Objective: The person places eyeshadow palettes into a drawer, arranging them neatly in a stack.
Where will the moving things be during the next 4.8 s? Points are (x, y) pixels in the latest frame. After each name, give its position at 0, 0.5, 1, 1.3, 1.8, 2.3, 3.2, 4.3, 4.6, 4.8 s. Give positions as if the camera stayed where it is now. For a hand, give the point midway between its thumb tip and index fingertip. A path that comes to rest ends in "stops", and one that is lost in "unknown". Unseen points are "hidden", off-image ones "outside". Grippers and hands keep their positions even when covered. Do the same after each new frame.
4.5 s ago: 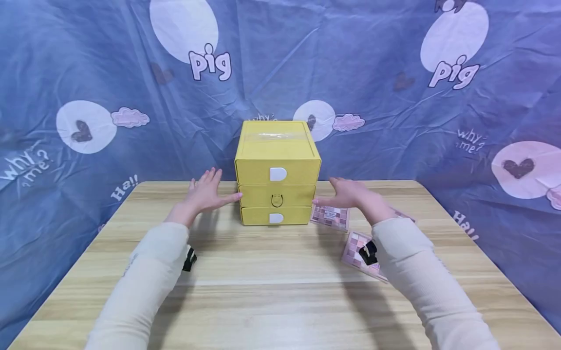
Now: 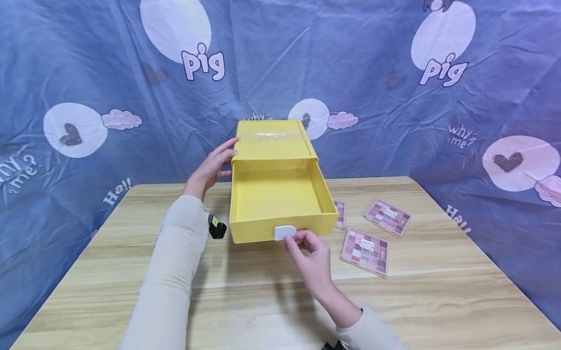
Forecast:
pink eyeshadow palette: (365, 252) (365, 252) (365, 252) (365, 252) (365, 252) (365, 252) (362, 251) (362, 246) (367, 236) (371, 224)
right hand: (293, 243) (292, 247) (291, 249) (289, 254) (313, 259) (349, 251) (378, 250) (379, 248) (384, 237) (388, 225)

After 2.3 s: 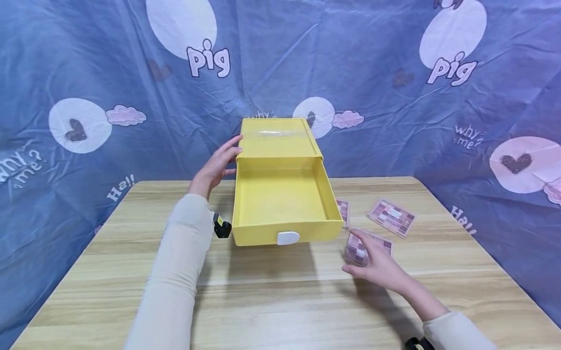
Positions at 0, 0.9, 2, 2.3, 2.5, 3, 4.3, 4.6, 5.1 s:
pink eyeshadow palette: (367, 251) (367, 252) (367, 247) (372, 237) (377, 224) (376, 198) (313, 175) (293, 182) (273, 200)
right hand: (353, 251) (382, 251) (383, 249) (389, 238) (393, 226) (395, 196) (329, 172) (306, 183) (286, 204)

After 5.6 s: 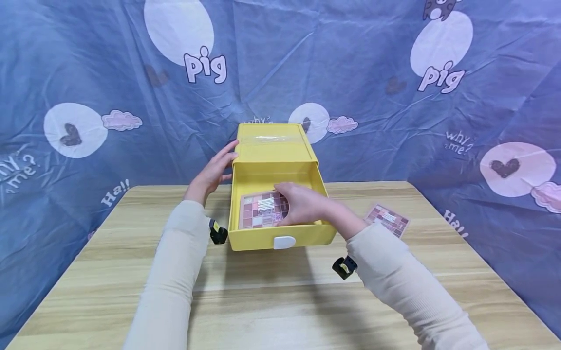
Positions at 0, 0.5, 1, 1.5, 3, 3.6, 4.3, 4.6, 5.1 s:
right hand: (278, 208) (278, 211) (276, 212) (276, 203) (341, 164) (342, 189) (341, 205) (340, 213) (340, 215)

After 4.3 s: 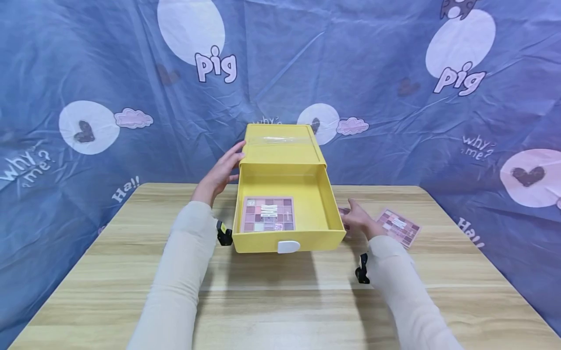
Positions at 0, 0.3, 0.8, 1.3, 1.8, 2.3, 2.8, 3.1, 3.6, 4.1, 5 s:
pink eyeshadow palette: (345, 219) (343, 216) (343, 215) (342, 216) (342, 215) (345, 212) (351, 199) (357, 188) (362, 174) (359, 160) (326, 163)
right hand: (350, 209) (349, 217) (348, 219) (346, 224) (348, 223) (353, 216) (364, 204) (371, 196) (379, 180) (378, 166) (345, 162)

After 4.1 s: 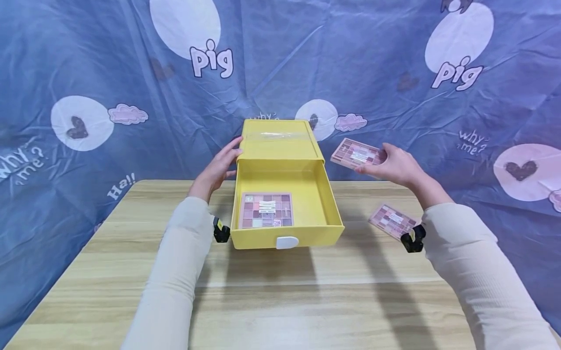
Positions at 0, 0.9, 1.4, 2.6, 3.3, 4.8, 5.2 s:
pink eyeshadow palette: (358, 157) (324, 159) (302, 170) (274, 203) (269, 208) stops
right hand: (376, 163) (343, 158) (320, 167) (288, 201) (285, 205) (301, 184) (326, 170)

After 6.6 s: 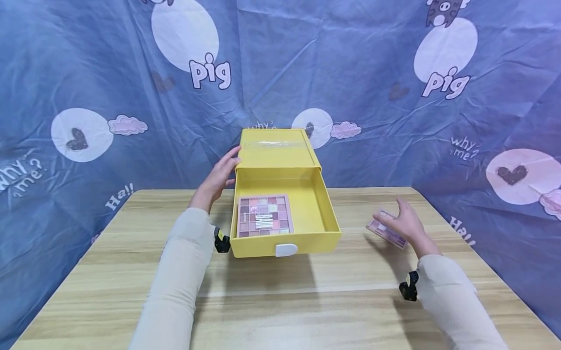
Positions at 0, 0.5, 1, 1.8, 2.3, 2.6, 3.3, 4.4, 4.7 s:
pink eyeshadow palette: (387, 229) (385, 228) (383, 225) (382, 224) (381, 223) (380, 223) (377, 219) (365, 184) (361, 179)
right hand: (396, 206) (395, 218) (399, 230) (398, 233) (400, 235) (399, 236) (398, 227) (392, 192) (389, 187)

